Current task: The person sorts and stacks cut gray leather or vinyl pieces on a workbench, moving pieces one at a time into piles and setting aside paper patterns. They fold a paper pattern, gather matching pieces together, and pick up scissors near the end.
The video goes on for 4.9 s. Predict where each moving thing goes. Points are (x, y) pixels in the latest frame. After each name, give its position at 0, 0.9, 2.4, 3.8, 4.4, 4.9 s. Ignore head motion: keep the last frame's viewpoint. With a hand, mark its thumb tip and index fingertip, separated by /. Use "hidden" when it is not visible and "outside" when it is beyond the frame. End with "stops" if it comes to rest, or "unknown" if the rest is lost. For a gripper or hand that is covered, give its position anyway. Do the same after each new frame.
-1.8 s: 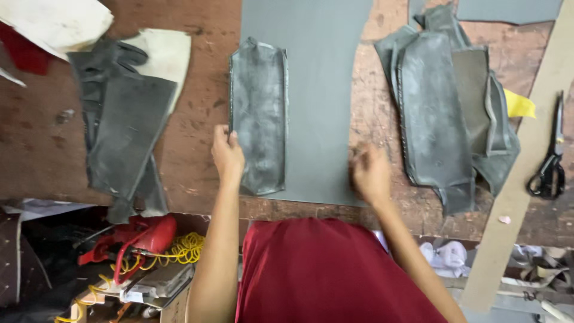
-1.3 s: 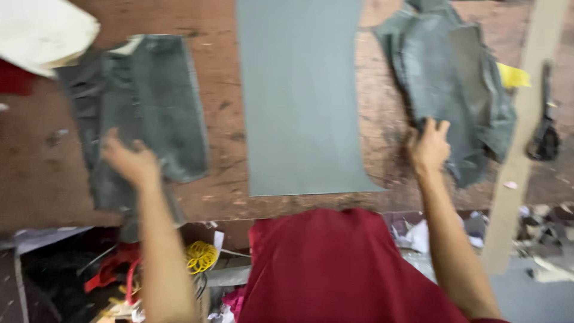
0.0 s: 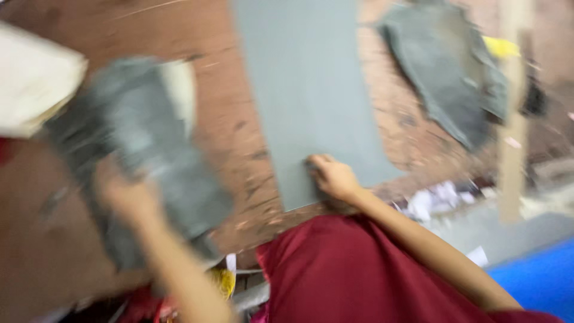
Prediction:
wide gray leather panel with chalk marks: (157, 148) (126, 162) stops
long curved gray leather strip with holes: (430, 76) (417, 65) (319, 89) (283, 97) (284, 107) (284, 104)
left hand: (142, 172)/(115, 158) (301, 159)/(298, 142) (292, 111)/(278, 92) (294, 153)/(278, 140) (286, 170)/(270, 152) (279, 151)/(269, 119)
right hand: (314, 172)/(310, 160) (441, 89)/(458, 82) (420, 29)/(424, 15) (308, 81)/(305, 50) (313, 187)/(311, 156) (311, 189)/(311, 157)

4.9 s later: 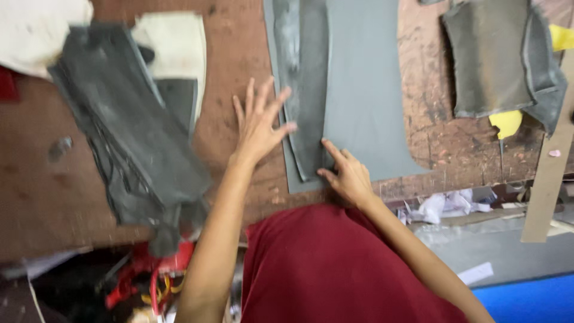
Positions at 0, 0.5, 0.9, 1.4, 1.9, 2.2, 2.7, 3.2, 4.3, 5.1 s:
long curved gray leather strip with holes: (305, 76) (306, 90) (306, 91) (304, 79) (303, 75) (303, 75) (301, 72) (303, 70) (306, 64) (306, 64)
long tapered gray leather strip: outside outside outside outside outside outside outside outside outside (371, 83)
left hand: (293, 127)/(286, 91) (298, 149)/(291, 102) (304, 175)/(295, 120) (303, 143)/(287, 104) (276, 1)/outside outside outside (277, 56)/(268, 32) (271, 138)/(263, 122) (337, 55)/(344, 32)
right hand: (321, 172)/(325, 139) (321, 178)/(324, 142) (321, 177)/(325, 141) (325, 122)/(337, 95) (314, 133)/(330, 99) (314, 139)/(332, 105) (313, 176)/(320, 145) (316, 187)/(319, 161) outside (370, 152)/(376, 147)

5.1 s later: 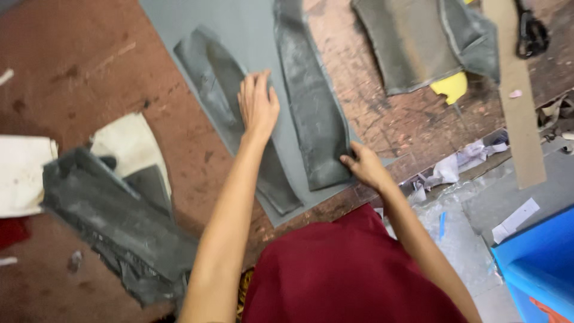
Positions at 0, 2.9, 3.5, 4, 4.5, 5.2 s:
long tapered gray leather strip: (312, 99) (313, 120) (292, 93) (292, 100) (295, 96) (294, 94)
left hand: (271, 89)/(267, 68) (294, 89)/(287, 63) (249, 16)/(240, 2) unknown
right hand: (340, 157)/(345, 149) (360, 177)/(366, 146) (344, 173)/(354, 149) (344, 177)/(354, 166) (340, 174)/(349, 147) (332, 177)/(341, 144)

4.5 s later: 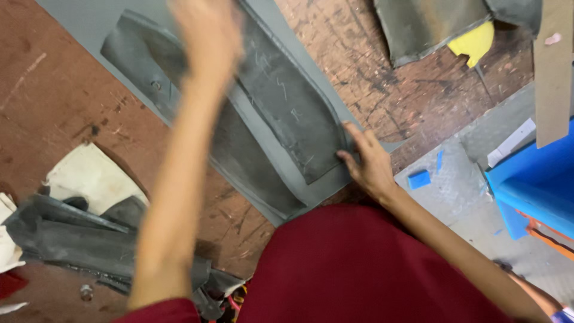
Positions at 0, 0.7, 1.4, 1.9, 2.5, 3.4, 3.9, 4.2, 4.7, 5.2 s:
square brownish-gray leather panel: (430, 18) (430, 18) (430, 18) (430, 18) (430, 18) outside (378, 73) (384, 78) (434, 63) (573, 19)
small pointed gray leather piece: outside outside outside outside outside outside outside outside outside (426, 72)
small white chalk piece: hidden hidden (379, 143) (395, 96) (392, 84) hidden hidden hidden hidden hidden
left hand: (250, 23)/outside (249, 1)/outside (372, 152)/(371, 141) (385, 107)/(381, 101) (395, 94)/(387, 90) (355, 39)/(316, 42) (337, 126)/(310, 127) (338, 127)/(321, 122) (347, 123)/(321, 118) (366, 88)/(334, 73)
right hand: (338, 155)/(346, 123) (330, 158)/(336, 120) (426, 88)/(400, 88) (419, 74)/(409, 64) (398, 84)/(394, 88) outside outside outside outside (406, 94)/(395, 83)

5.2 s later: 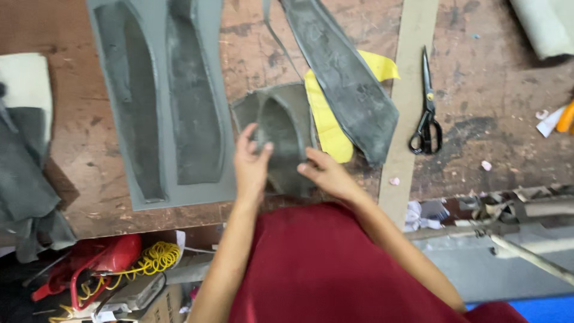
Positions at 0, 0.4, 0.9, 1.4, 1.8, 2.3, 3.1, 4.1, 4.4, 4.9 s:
small pointed gray leather piece: (281, 144) (272, 159) (262, 158) (262, 158) (262, 158) hidden hidden hidden hidden hidden
long gray leather strip with chalk lettering: (345, 76) (335, 66) (333, 69) (302, 115) (263, 127) (264, 127) (265, 115) stops
yellow paper pattern strip: (325, 117) (325, 117) (325, 117) (325, 117) (325, 117) (317, 91) (322, 94) (274, 118) (282, 126) (294, 134)
left hand: (269, 145)/(256, 124) (256, 159)/(248, 138) (306, 147)/(300, 128) (267, 49)/(247, 10) (247, 130)/(217, 113) (270, 155)/(239, 114) (288, 128)/(286, 115) (197, 86)/(155, 51) (187, 88)/(160, 66) (172, 100)/(172, 98)
right hand: (299, 168)/(300, 158) (375, 124)/(391, 108) (370, 112)/(376, 106) (325, 187)/(321, 171) (309, 188)/(313, 186) (318, 163)/(324, 164) (320, 145)/(322, 133) (388, 152)/(388, 153) (405, 148)/(402, 151) (410, 152)/(407, 150)

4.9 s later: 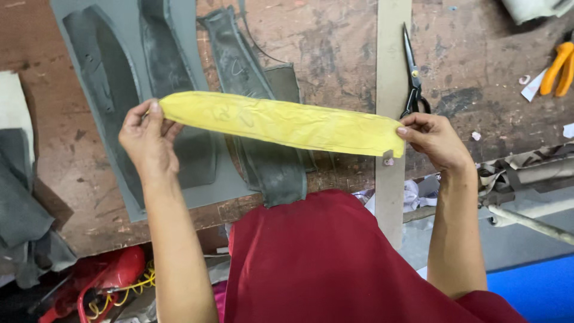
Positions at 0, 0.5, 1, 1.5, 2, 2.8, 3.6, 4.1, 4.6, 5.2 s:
square brownish-gray leather panel: (283, 90) (283, 90) (283, 90) (283, 90) (283, 90) (290, 106) outside hidden hidden hidden
long gray leather strip with chalk lettering: (256, 108) (256, 108) (256, 108) (256, 108) (250, 104) (265, 110) outside hidden hidden hidden
yellow paper pattern strip: (280, 123) (257, 131) (264, 121) (221, 114) (249, 146) (259, 133) outside stops
left hand: (154, 104)/(155, 103) (147, 107)/(144, 104) (179, 102)/(171, 91) (132, 30)/(113, 3) (219, 125)/(189, 116) (261, 127)/(254, 108) outside (282, 133)/(280, 110) (276, 163)/(273, 143) (277, 163)/(274, 142)
right hand: (400, 132)/(397, 131) (394, 139)/(389, 133) (320, 125)/(314, 102) (265, 144)/(264, 141) (285, 132)/(286, 133) (311, 101)/(314, 101) (320, 94)/(326, 90) (324, 90)/(330, 88) (322, 97)/(326, 96) (326, 179)/(317, 164)

